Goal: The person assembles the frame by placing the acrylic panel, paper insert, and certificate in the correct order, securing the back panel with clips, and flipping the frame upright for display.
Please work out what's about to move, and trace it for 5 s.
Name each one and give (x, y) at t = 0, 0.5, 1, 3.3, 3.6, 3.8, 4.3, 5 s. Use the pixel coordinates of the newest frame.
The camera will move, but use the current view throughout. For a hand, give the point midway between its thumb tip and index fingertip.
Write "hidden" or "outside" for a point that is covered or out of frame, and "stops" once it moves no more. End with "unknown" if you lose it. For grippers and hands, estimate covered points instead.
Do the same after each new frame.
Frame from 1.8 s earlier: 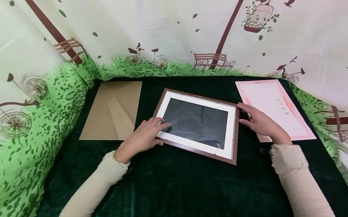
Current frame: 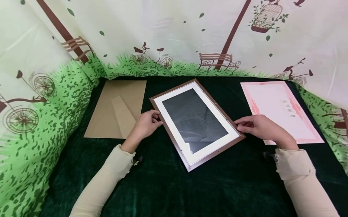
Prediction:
pink-bordered certificate with white back: (279, 110) (279, 110) (279, 110) (279, 113) (279, 112) (278, 112) (271, 111) (265, 112)
left hand: (163, 118) (165, 117) (167, 117) (170, 120) (170, 120) (170, 120) (169, 120) (169, 124)
right hand: (241, 128) (235, 125) (231, 124) (316, 123) unknown

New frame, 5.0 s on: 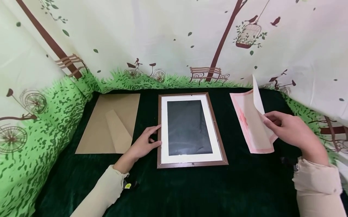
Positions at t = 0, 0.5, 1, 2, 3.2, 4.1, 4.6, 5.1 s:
pink-bordered certificate with white back: (253, 119) (251, 118) (233, 108) (211, 122) (190, 124) (189, 126) stops
left hand: (163, 134) (162, 137) (161, 132) (192, 122) (165, 122) (162, 126) (164, 132) (163, 132)
right hand: (267, 119) (263, 120) (238, 124) (202, 148) (220, 128) stops

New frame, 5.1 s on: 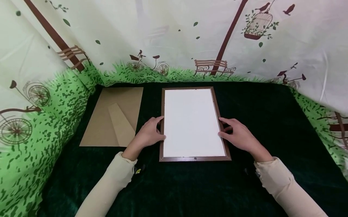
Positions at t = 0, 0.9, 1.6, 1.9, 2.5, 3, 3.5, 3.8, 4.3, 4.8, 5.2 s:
brown back panel with stand: (114, 116) (114, 116) (114, 116) (114, 116) (115, 116) (115, 117) (118, 120) (128, 118) (146, 116) (173, 118) (190, 120)
left hand: (166, 127) (142, 111) (95, 110) (91, 112) unknown
right hand: (223, 126) (224, 128) (212, 127) (140, 145) (133, 128) (133, 129) (140, 129) (151, 126) (173, 124) (200, 128) (218, 131)

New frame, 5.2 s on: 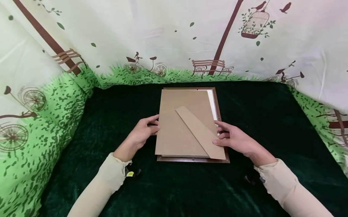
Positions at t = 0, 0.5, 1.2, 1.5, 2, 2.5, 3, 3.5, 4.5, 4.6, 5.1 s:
left hand: (162, 121) (166, 121) (163, 122) (168, 128) (174, 142) stops
right hand: (217, 131) (223, 130) (222, 132) (220, 131) (218, 135) (217, 135) (216, 131) (216, 130) (210, 134) (207, 128) (199, 112)

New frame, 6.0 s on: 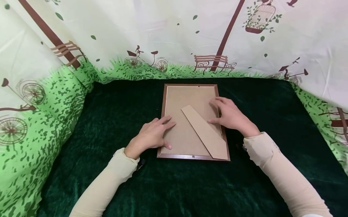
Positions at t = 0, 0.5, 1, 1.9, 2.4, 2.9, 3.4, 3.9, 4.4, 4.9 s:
right hand: (214, 110) (220, 107) (220, 106) (218, 106) (212, 98) (203, 91) (203, 93) (204, 92) (217, 113) (228, 140)

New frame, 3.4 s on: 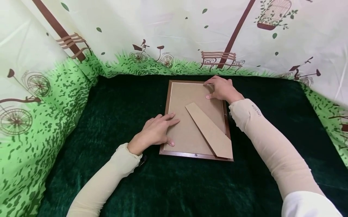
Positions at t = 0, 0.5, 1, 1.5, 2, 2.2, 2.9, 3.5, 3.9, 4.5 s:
left hand: (180, 133) (180, 134) (180, 134) (181, 134) (180, 134) (180, 133) (180, 134) (179, 134) (179, 134) (178, 118)
right hand: (208, 91) (210, 90) (222, 113) (234, 140) (230, 142) stops

